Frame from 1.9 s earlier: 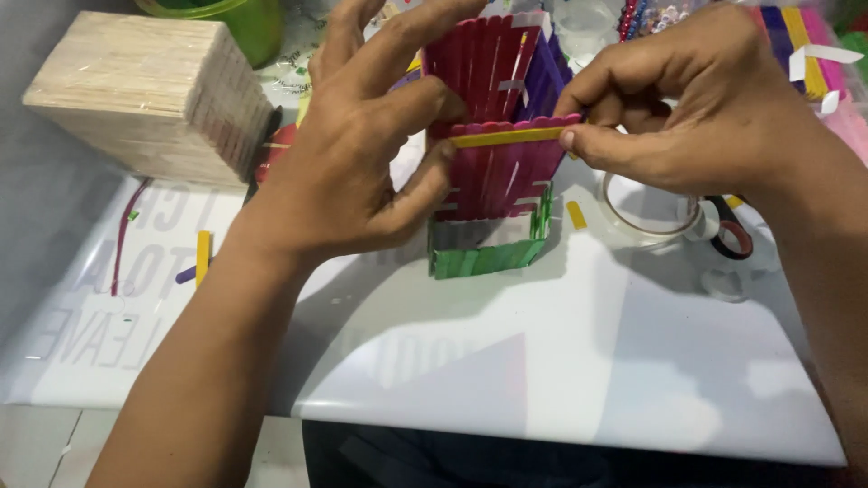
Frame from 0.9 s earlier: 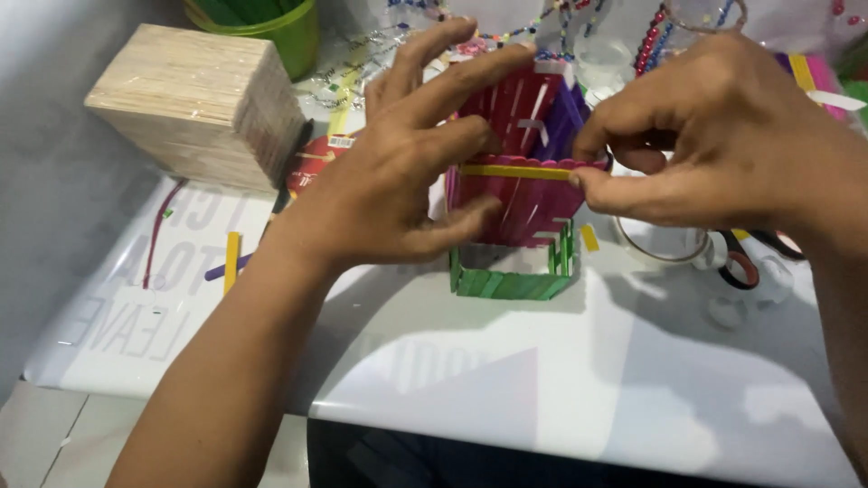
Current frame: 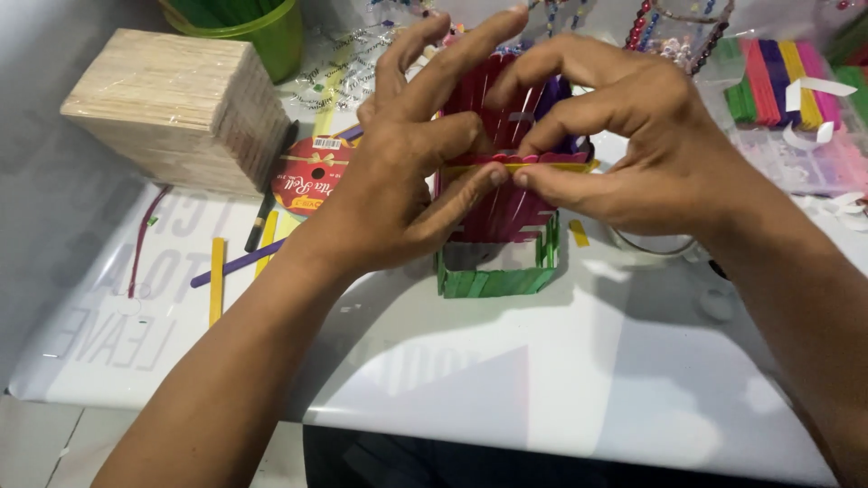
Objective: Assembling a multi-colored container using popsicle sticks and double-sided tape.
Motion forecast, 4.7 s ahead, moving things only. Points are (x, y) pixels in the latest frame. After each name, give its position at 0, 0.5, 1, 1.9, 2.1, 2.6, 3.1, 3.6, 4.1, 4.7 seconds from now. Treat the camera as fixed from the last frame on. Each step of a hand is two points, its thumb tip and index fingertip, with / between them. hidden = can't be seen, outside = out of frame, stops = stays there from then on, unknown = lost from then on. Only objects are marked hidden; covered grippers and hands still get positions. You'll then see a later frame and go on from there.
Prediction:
multi-colored popsicle stick container: (507, 176) (507, 181) (502, 188) (496, 181) (494, 173) (509, 166) (508, 163) (503, 168) (470, 202) (433, 208)
left hand: (507, 153)/(458, 184) (505, 172)/(491, 162) (510, 175)/(465, 189) (478, 209)/outside (470, 228)/outside (489, 206)/(437, 13) (494, 194)/(415, 4) (427, 153)/(440, 131) (465, 233)/(435, 214) (410, 308)/(270, 102)
right hand: (500, 169)/(512, 165) (604, 170)/(560, 124) (561, 167)/(572, 173) (630, 172)/(610, 42) (562, 216)/(566, 41) (560, 196)/(564, 45) (564, 188)/(563, 62) (640, 219)/(630, 153) (675, 183)/(662, 146) (552, 299)/(538, 218)

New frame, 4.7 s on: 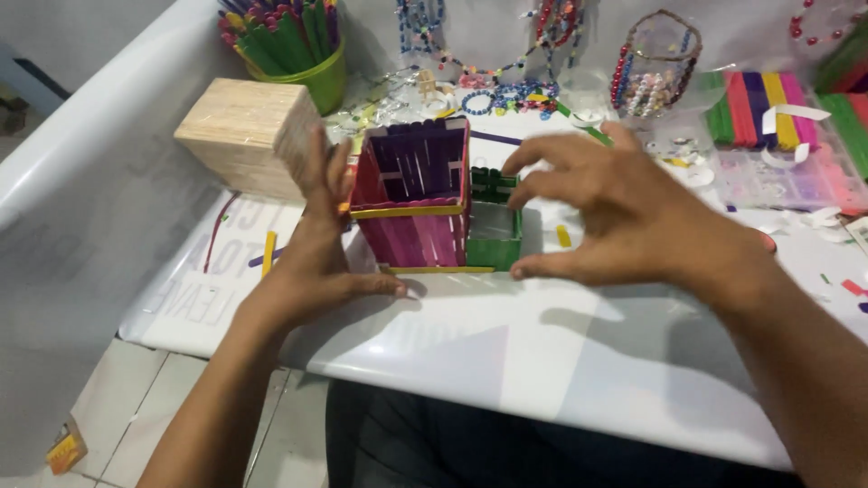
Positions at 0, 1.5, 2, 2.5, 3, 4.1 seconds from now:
multi-colored popsicle stick container: (429, 206) (437, 207) (442, 205) (450, 208) (448, 203) (506, 114)
left hand: (411, 287)/(313, 127) (443, 289)/(403, 168) (430, 291)/(389, 152) (426, 296)/(398, 160) (429, 299)/(405, 164) (465, 207)/(440, 62)
right hand: (526, 285)/(516, 218) (496, 269)/(523, 260) (502, 279)/(518, 258) (506, 268)/(523, 262) (513, 266)/(479, 229) (613, 161)/(597, 43)

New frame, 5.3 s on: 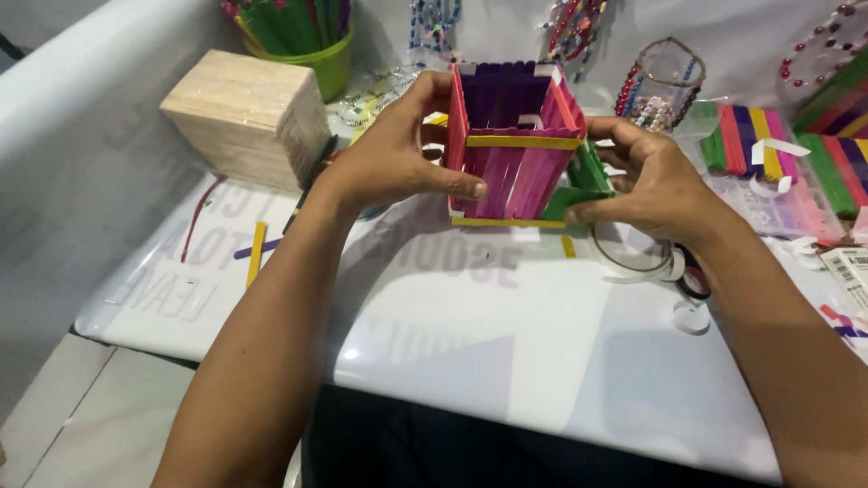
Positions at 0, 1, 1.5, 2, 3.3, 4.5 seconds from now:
left hand: (484, 190)/(475, 97) (453, 118)/(445, 29) (381, 57)/(384, 42) (401, 60)/(397, 48) (493, 188)/(446, 14) (465, 142)/(418, 33)
right hand: (571, 220)/(569, 138) (594, 196)/(613, 98) (633, 124)/(642, 91) (628, 130)/(634, 105) (579, 223)/(577, 130) (589, 194)/(576, 124)

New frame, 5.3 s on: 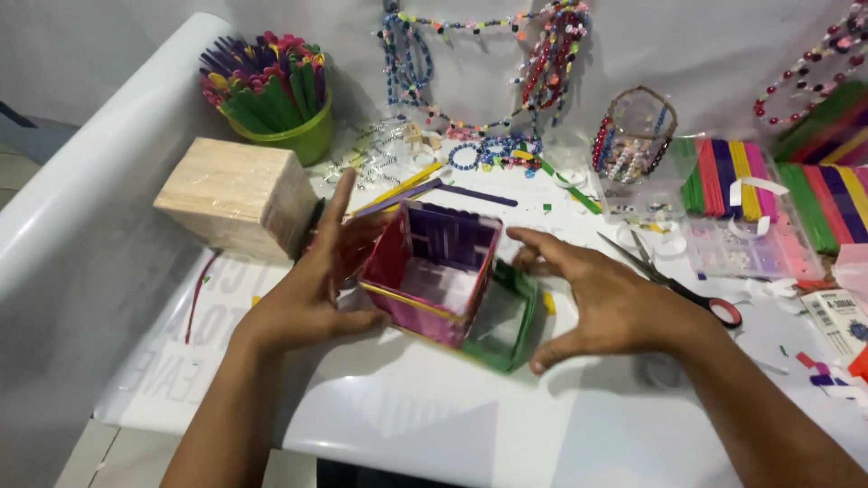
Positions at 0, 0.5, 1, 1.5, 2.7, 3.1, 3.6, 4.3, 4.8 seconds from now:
multi-colored popsicle stick container: (445, 282) (450, 280) (477, 299) (477, 306) (468, 311) (506, 327) (504, 318) (516, 308) (516, 312)
left hand: (392, 320)/(349, 171) (474, 428)/(352, 258) (470, 419)/(374, 239) (458, 432)/(393, 256) (533, 416)/(356, 327) (469, 425)/(421, 256) (473, 413)/(360, 280) (469, 416)/(441, 361) (468, 387)/(450, 389)
right hand: (534, 377)/(506, 231) (556, 337)/(517, 203) (566, 392)/(536, 256) (544, 392)/(522, 270) (529, 370)/(527, 348) (598, 389)/(538, 239) (562, 373)/(528, 244) (556, 373)/(541, 293) (540, 376)/(525, 288)

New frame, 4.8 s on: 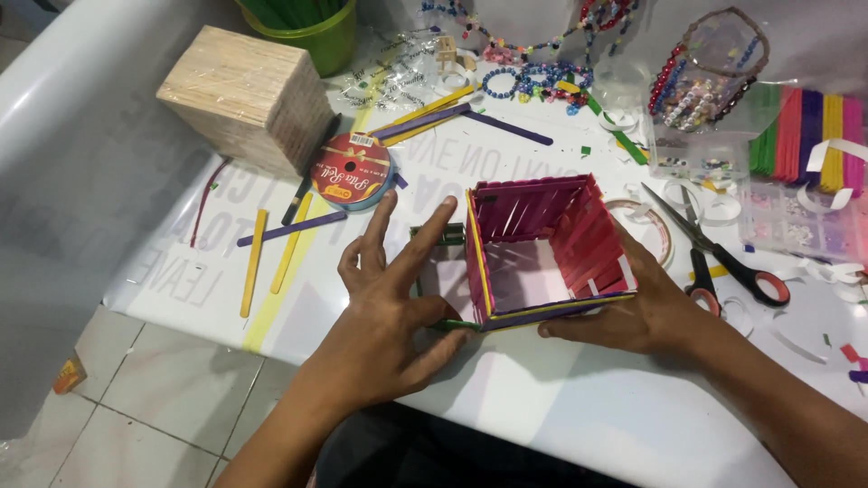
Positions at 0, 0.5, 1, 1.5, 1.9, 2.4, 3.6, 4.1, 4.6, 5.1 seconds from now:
multi-colored popsicle stick container: (529, 260) (526, 258) (527, 258) (530, 256) (525, 255) (540, 267) (537, 232) (521, 226) (529, 219) (531, 187)
left hand: (466, 331)/(447, 330) (452, 314)/(440, 328) (466, 333)/(460, 325) (450, 340)/(435, 340) (461, 367)/(454, 283) (469, 369)/(395, 214) (501, 370)/(414, 219) (500, 340)/(451, 232) (420, 284)/(482, 176) (493, 211)/(514, 186)
right hand: (544, 330)/(543, 236) (542, 329)/(550, 222) (543, 329)/(554, 220) (547, 334)/(548, 229) (560, 340)/(547, 221) (581, 338)/(566, 233) (616, 228)/(628, 161) (572, 315)/(573, 253) (680, 241)/(669, 244) (645, 280)/(636, 228)

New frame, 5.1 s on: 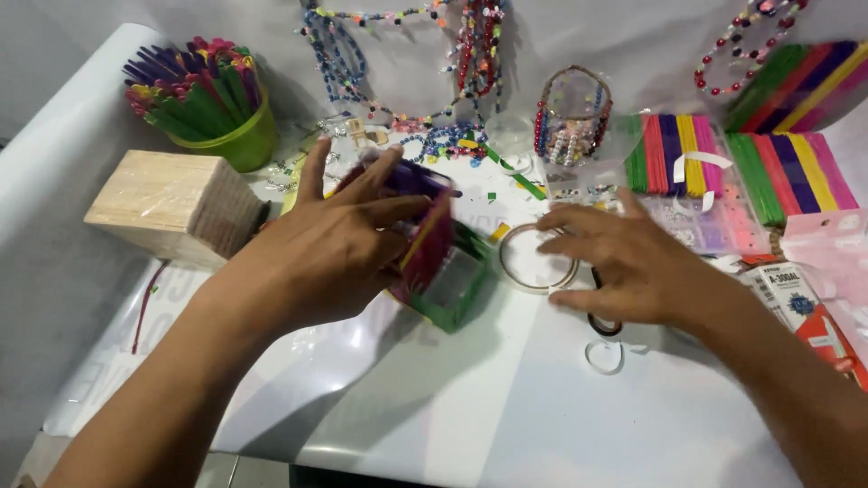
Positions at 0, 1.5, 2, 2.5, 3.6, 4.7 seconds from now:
multi-colored popsicle stick container: (423, 244) (402, 217) (402, 217) (396, 209) (377, 194) (377, 194)
left hand: (394, 271)/(412, 245) outside (350, 263)/(306, 141) (368, 253)/(308, 109) (526, 361)/(497, 362) (538, 392)/(491, 381)
right hand: (555, 305)/(539, 259) (696, 189)/(717, 193) (688, 202)/(680, 182) (682, 208)/(679, 184) (668, 198)/(659, 169) (756, 155)/(754, 142)

